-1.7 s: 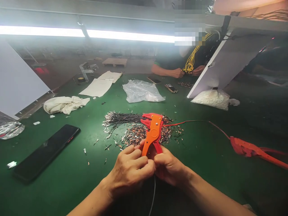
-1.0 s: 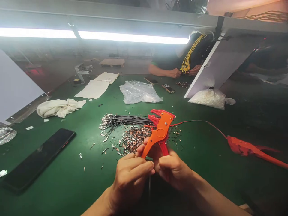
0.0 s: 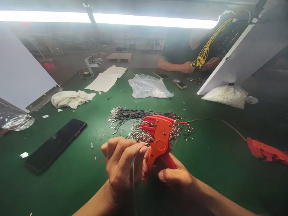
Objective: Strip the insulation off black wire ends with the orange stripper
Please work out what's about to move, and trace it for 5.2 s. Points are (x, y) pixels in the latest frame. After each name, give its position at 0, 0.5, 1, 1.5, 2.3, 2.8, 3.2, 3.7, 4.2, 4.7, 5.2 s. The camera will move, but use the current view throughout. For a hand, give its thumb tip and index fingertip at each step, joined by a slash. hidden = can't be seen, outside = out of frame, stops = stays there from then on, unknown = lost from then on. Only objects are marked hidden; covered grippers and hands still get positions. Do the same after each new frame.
orange wire stripper: (161, 141) (161, 142) (157, 144) (156, 145) (160, 139) (169, 129) (174, 128) (177, 129) (170, 145) (170, 149) (175, 151)
black wire with metal terminal: (134, 165) (125, 146) (129, 126) (127, 126) (120, 127) (137, 129) (146, 150) (130, 131) (100, 121) (102, 120) (114, 121)
left hand: (141, 147)/(144, 149) (134, 140)/(138, 144) (140, 141)/(143, 149) (140, 142)/(144, 150) (136, 139)/(140, 145) (148, 144)/(151, 152) (156, 152)/(162, 151) (141, 137)/(140, 137) (127, 126)/(127, 124) (127, 127)/(129, 126) (132, 130)/(132, 130)
right hand: (162, 180)/(149, 161) (161, 181)/(148, 163) (158, 179)/(149, 171) (155, 176)/(150, 177) (159, 155)/(151, 162) (165, 152)/(158, 145) (166, 149)/(161, 143) (171, 157)/(160, 146) (170, 178)/(155, 168) (175, 184)/(155, 179) (193, 177)/(167, 187)

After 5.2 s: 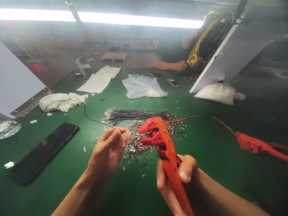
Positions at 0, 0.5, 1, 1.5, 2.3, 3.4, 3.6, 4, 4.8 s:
orange wire stripper: (167, 150) (159, 150) (159, 150) (159, 150) (157, 151) (160, 147) (161, 146) (161, 145) (159, 146)
black wire with metal terminal: (104, 124) (91, 124) (100, 121) (94, 123) (101, 120) (106, 122) (107, 121) (111, 122) (107, 129)
left hand: (123, 132)/(124, 132) (114, 129)/(117, 128) (121, 134)/(121, 138) (121, 135)/(121, 138) (120, 136)/(120, 141) (126, 136)/(125, 141) (127, 134)/(126, 140) (128, 134)/(127, 143) (128, 131)/(124, 142)
right hand: (184, 176)/(160, 188) (168, 179)/(151, 185) (165, 182)/(148, 181) (164, 184)/(147, 181) (163, 184)/(148, 181) (162, 178)/(157, 177) (161, 174)/(158, 174) (160, 166)/(158, 172) (159, 171)/(154, 174)

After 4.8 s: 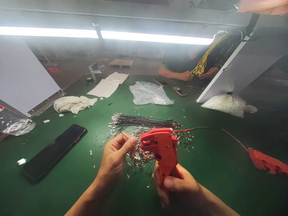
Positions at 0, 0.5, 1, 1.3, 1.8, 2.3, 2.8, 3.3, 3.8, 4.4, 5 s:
orange wire stripper: (166, 156) (163, 153) (164, 147) (178, 139) (173, 137) (171, 142) (167, 150) (166, 155) (166, 157) (168, 156) (166, 154)
black wire with metal terminal: (118, 134) (110, 138) (114, 140) (122, 145) (127, 141) (132, 138) (138, 142) stops
left hand: (137, 137)/(132, 149) (126, 131)/(129, 132) (131, 135)/(134, 134) (143, 140)/(145, 143) (144, 154)/(143, 154) (129, 143)/(133, 139) (132, 146)/(137, 143) (132, 146)/(139, 143) (130, 145)/(137, 144) (133, 143)/(138, 143) (134, 143)/(139, 142)
right hand: (167, 183)/(161, 185) (165, 184)/(151, 176) (164, 178)/(150, 165) (172, 164)/(159, 140) (168, 157)/(156, 139) (166, 167)/(153, 145) (166, 180)/(147, 159) (168, 188)/(147, 167) (168, 188)/(150, 175) (170, 190)/(163, 187) (168, 179)/(162, 181)

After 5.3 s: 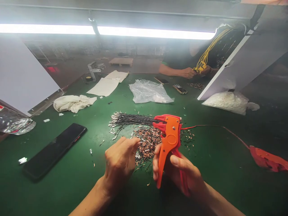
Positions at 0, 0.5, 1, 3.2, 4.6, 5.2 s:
orange wire stripper: (171, 138) (175, 134) (172, 135) (172, 138) (164, 144) (172, 139)
black wire with metal terminal: (144, 145) (156, 154) (158, 157) hidden (139, 154) (135, 156)
left hand: (136, 144)/(140, 144) (148, 153)/(151, 157) (149, 158)/(153, 160) (136, 204)/(143, 194) (133, 150)/(139, 151) (139, 161)/(145, 165)
right hand: (172, 158)/(158, 154) (165, 154)/(163, 146) (164, 152)/(160, 149) (167, 156)/(161, 151) (162, 162)/(154, 164) (164, 159)/(160, 161)

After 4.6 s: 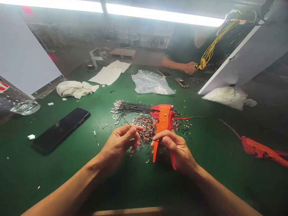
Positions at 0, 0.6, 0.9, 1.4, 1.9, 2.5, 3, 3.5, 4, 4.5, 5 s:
orange wire stripper: (164, 125) (171, 123) (176, 117) (185, 109) (182, 110) (177, 114) (160, 125) (157, 129) (156, 132) (150, 137) (150, 139)
black wire with metal terminal: (140, 133) (136, 135) (141, 139) (140, 166) (134, 131) (129, 140) (109, 128) (111, 128) (110, 128) (114, 129) (119, 133)
left hand: (135, 128)/(141, 131) (141, 137)/(146, 142) (150, 144)/(152, 149) (152, 157)/(161, 162) (140, 127)/(136, 128) (137, 138)/(142, 137) (122, 128)/(125, 128) (120, 129)/(121, 137) (120, 129)/(116, 147) (123, 132)/(120, 149) (130, 137)/(127, 151)
right hand: (161, 139)/(154, 142) (162, 140)/(159, 141) (165, 134)/(163, 134) (174, 125)/(169, 125) (171, 123)/(168, 118) (171, 122)/(170, 115) (161, 142)/(155, 134) (155, 148)/(150, 139) (149, 153)/(145, 144) (144, 160)/(141, 150) (141, 154)/(146, 158)

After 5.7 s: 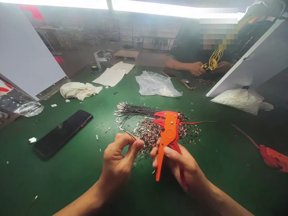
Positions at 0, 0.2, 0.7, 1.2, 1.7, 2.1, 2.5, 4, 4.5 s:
orange wire stripper: (169, 134) (169, 135) (172, 140) (170, 147) (165, 156) (165, 158) (164, 158) (172, 134) (172, 132)
black wire with metal terminal: (132, 136) (144, 148) (141, 144) (116, 127) (119, 129) (124, 131) (125, 132) (123, 125) (141, 139)
left hand: (140, 141)/(139, 152) (150, 152)/(152, 159) (150, 146)/(149, 153) (126, 132)/(127, 137) (123, 129)/(124, 139) (126, 131)/(125, 143) (128, 132)/(127, 143) (137, 128)/(135, 139) (151, 142)/(149, 151)
right hand: (164, 148)/(158, 146) (162, 154)/(158, 149) (164, 160)/(158, 154) (162, 174)/(155, 163) (159, 183)/(153, 178) (156, 187)/(151, 182) (156, 186)/(151, 186) (170, 152)/(165, 135) (164, 156)/(158, 153)

